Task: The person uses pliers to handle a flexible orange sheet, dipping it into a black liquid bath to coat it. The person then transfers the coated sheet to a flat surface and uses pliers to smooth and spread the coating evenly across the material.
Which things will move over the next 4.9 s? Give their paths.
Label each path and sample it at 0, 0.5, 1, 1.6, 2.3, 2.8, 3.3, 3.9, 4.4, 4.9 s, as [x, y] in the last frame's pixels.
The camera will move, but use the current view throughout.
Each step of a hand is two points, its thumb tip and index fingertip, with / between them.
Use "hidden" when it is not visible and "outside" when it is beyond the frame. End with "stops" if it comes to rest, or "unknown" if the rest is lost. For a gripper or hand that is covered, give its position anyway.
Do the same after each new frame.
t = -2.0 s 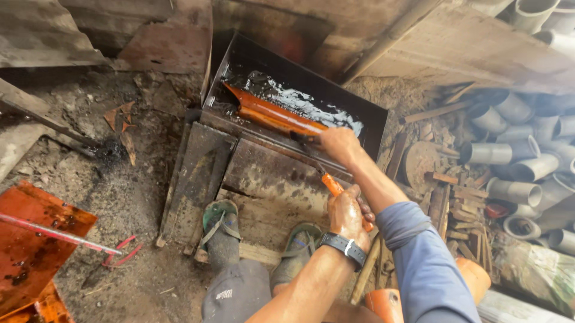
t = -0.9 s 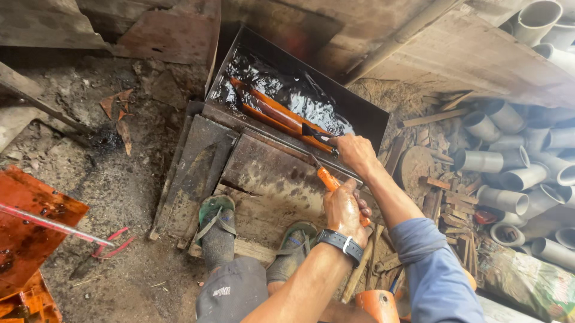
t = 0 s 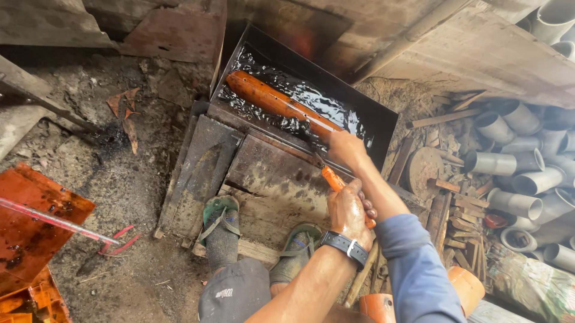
curled orange plastic sheet: [283, 106] [280, 99] [293, 109] [286, 112] [294, 121] [292, 118] [292, 115] [287, 120] [299, 113] [299, 108]
orange-handled pliers: [340, 186] [339, 185] [338, 186] [347, 190] [353, 194] [353, 195] [352, 192] [343, 186] stops
black metal pliers: [322, 139] [317, 121] [319, 140] [343, 122] [334, 137] [348, 137] [344, 130] [321, 122] [332, 135] [324, 141]
left hand: [357, 182]/[354, 188] [357, 181]/[356, 191] [357, 181]/[356, 190] [360, 185]/[358, 190] [366, 187]/[366, 194] [367, 189]/[364, 194] [366, 187]/[365, 192] [356, 179]/[355, 186] stops
right hand: [337, 150]/[330, 142] [334, 132]/[334, 132] [332, 154]/[331, 154] [347, 135]/[346, 136] [344, 155]/[343, 153] [363, 154]/[351, 137] [351, 143]/[342, 132] [329, 135]/[325, 135] [349, 151]/[340, 144] [334, 150]/[333, 151]

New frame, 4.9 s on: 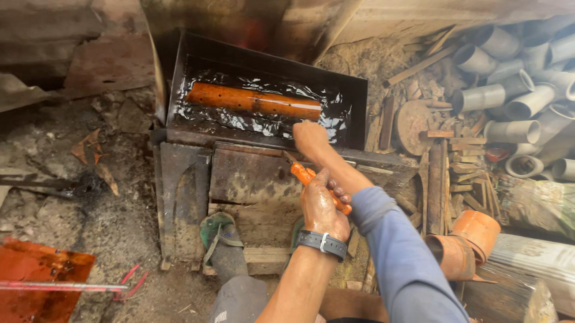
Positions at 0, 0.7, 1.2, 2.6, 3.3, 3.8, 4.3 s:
curled orange plastic sheet: [254, 101] [251, 108] [241, 104] [242, 122] [238, 123] [236, 116] [236, 118]
orange-handled pliers: [312, 180] [304, 179] [306, 179] [301, 176] [291, 178] [290, 177] [286, 176]
black metal pliers: [289, 128] [288, 111] [288, 94] [282, 122] [274, 123] [278, 110] [272, 124]
left hand: [322, 169]/[323, 179] [316, 169]/[316, 176] [318, 170]/[317, 178] [313, 164]/[312, 175] [303, 167]/[303, 175] [303, 167]/[303, 175] [298, 166]/[298, 175]
right hand: [302, 135]/[302, 136] [302, 124]/[302, 125] [293, 113]/[288, 94] [304, 131]/[285, 118] [292, 128]/[289, 127] [293, 118]/[290, 116] [282, 136]/[281, 121]

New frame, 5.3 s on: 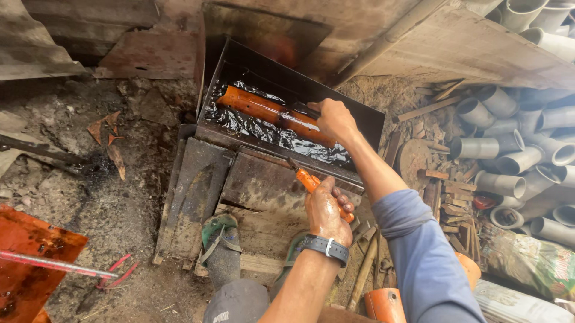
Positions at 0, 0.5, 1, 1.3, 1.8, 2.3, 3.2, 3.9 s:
curled orange plastic sheet: [274, 113] [275, 108] [277, 115] [281, 112] [279, 115] [268, 114] [259, 125] [269, 126]
orange-handled pliers: [315, 186] [302, 184] [307, 187] [317, 186] [319, 189] [312, 186] [296, 182] [307, 184]
black metal pliers: [306, 109] [282, 112] [325, 116] [325, 124] [319, 113] [302, 129] [278, 124] [309, 135]
left hand: [328, 179]/[328, 188] [316, 175]/[316, 185] [319, 178]/[319, 188] [329, 178]/[329, 188] [333, 181]/[333, 191] [325, 178]/[326, 191] [311, 172]/[312, 182] [320, 176]/[318, 182]
right hand: [324, 122]/[309, 105] [293, 122]/[289, 116] [339, 127]/[325, 111] [332, 135]/[333, 127] [335, 124]/[323, 109] [315, 141]/[309, 132] [286, 133]/[279, 123] [318, 145]/[320, 138]

